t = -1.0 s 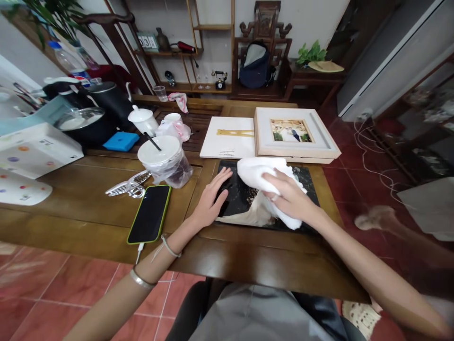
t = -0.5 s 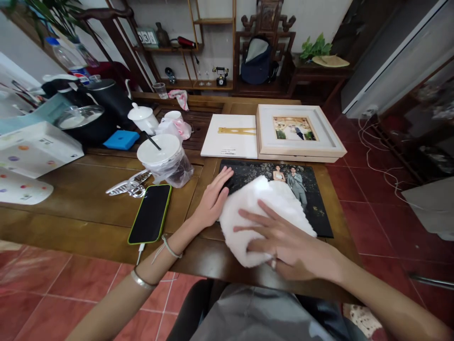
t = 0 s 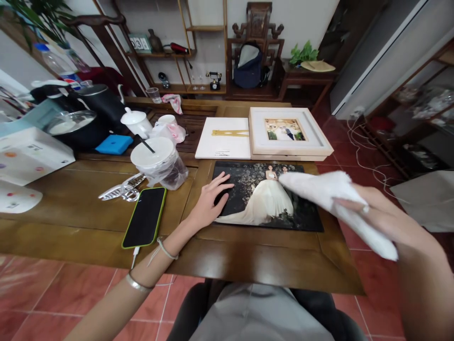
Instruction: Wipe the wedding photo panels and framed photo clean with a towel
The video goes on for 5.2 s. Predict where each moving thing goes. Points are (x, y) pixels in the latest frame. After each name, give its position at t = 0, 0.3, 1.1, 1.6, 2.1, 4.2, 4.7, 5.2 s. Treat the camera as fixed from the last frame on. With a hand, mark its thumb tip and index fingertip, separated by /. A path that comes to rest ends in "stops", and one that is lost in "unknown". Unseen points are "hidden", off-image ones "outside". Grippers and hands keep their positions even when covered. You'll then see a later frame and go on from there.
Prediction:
white towel: (333, 199) (294, 181) (283, 202) (250, 220) outside hidden (307, 193) (304, 191)
wedding photo panel with dark front and white back: (265, 196) (265, 196) (272, 211) (269, 225) (388, 140) (259, 201) stops
left hand: (228, 194)/(236, 187) (228, 194)/(236, 187) (208, 182)/(209, 175) (191, 180)/(199, 172) (239, 193)/(231, 182) (230, 189)/(216, 182) (229, 188)/(214, 189) (226, 192)/(229, 177)
right hand: (334, 200)/(332, 198) (288, 189)/(278, 186) (276, 229)/(258, 217) (243, 260)/(236, 254) (393, 191)/outside unknown

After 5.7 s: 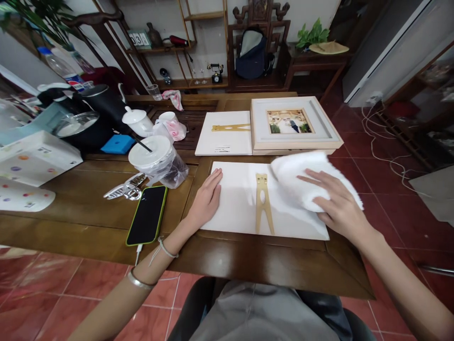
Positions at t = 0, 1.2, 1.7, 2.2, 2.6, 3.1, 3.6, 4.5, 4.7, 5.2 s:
white towel: (311, 180) (317, 221) (297, 177) (306, 229) (281, 175) (289, 228) (287, 171) (307, 207) (274, 170) (267, 198)
right hand: (320, 205)/(315, 213) (336, 249)/(323, 244) (293, 198)/(280, 192) (340, 256)/(316, 257) (280, 194)/(270, 190) (305, 276)/(274, 268) (296, 188)/(287, 190) (303, 218)/(307, 220) (285, 196)/(273, 195) (250, 229)/(238, 225)

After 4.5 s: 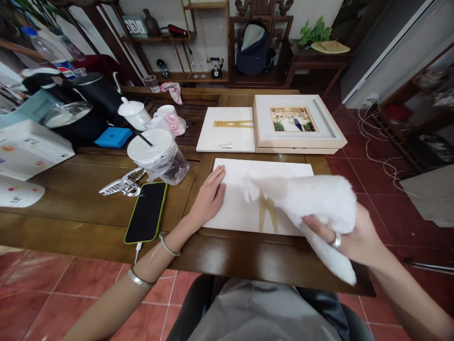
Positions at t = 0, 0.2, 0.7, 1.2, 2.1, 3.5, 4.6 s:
white towel: (316, 207) (280, 168) (272, 197) (274, 168) (300, 209) (338, 164) (360, 206)
right hand: (311, 217)/(316, 220) (291, 194)/(279, 194) (254, 227)/(242, 224) (284, 194)/(265, 183) (325, 225)/(316, 233) (345, 194)/(336, 200) (376, 213)/(368, 220)

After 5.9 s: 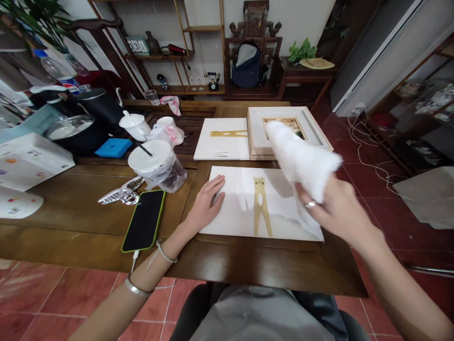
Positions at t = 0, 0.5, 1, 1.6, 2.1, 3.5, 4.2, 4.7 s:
white towel: (305, 166) (263, 193) (303, 217) (258, 182) (260, 228) (296, 177) (233, 173) (311, 183)
right hand: (298, 192)/(295, 183) (275, 228)/(249, 215) (305, 227)/(295, 210) (260, 205)/(238, 198) (290, 258)/(257, 257) (309, 185)/(311, 193) (236, 183)/(221, 177) (313, 180)/(296, 171)

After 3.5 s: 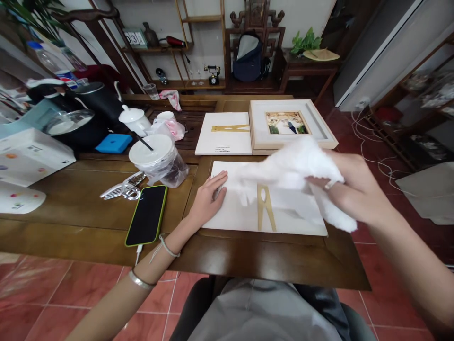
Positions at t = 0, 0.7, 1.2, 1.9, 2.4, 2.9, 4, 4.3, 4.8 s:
white towel: (302, 170) (235, 168) (316, 177) (297, 178) (306, 195) (353, 202) (342, 229) (290, 162) (287, 194)
right hand: (316, 178)/(318, 186) (239, 178)/(223, 172) (318, 174)/(299, 165) (307, 199)/(290, 197) (316, 226)/(291, 216) (367, 209)/(355, 212) (341, 244)/(329, 237) (306, 192)/(288, 193) (297, 230)/(273, 222)

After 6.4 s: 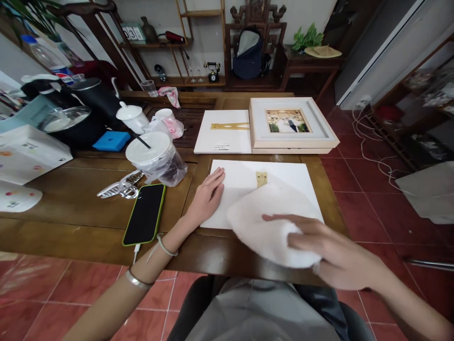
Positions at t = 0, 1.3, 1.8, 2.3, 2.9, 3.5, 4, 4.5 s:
white towel: (273, 223) (278, 217) (248, 197) (281, 234) (235, 167) (313, 180) (330, 172) (294, 169)
left hand: (225, 184)/(229, 174) (225, 184)/(229, 174) (219, 181)/(225, 170) (225, 185)/(231, 175) (224, 187)/(230, 186) (225, 187)/(231, 178) stops
right hand: (315, 252)/(288, 255) (316, 242)/(292, 246) (244, 233)/(230, 231) (316, 234)/(295, 244) (242, 174)/(223, 173) (318, 183)/(313, 182) (331, 195)/(332, 209) (298, 191)/(288, 190)

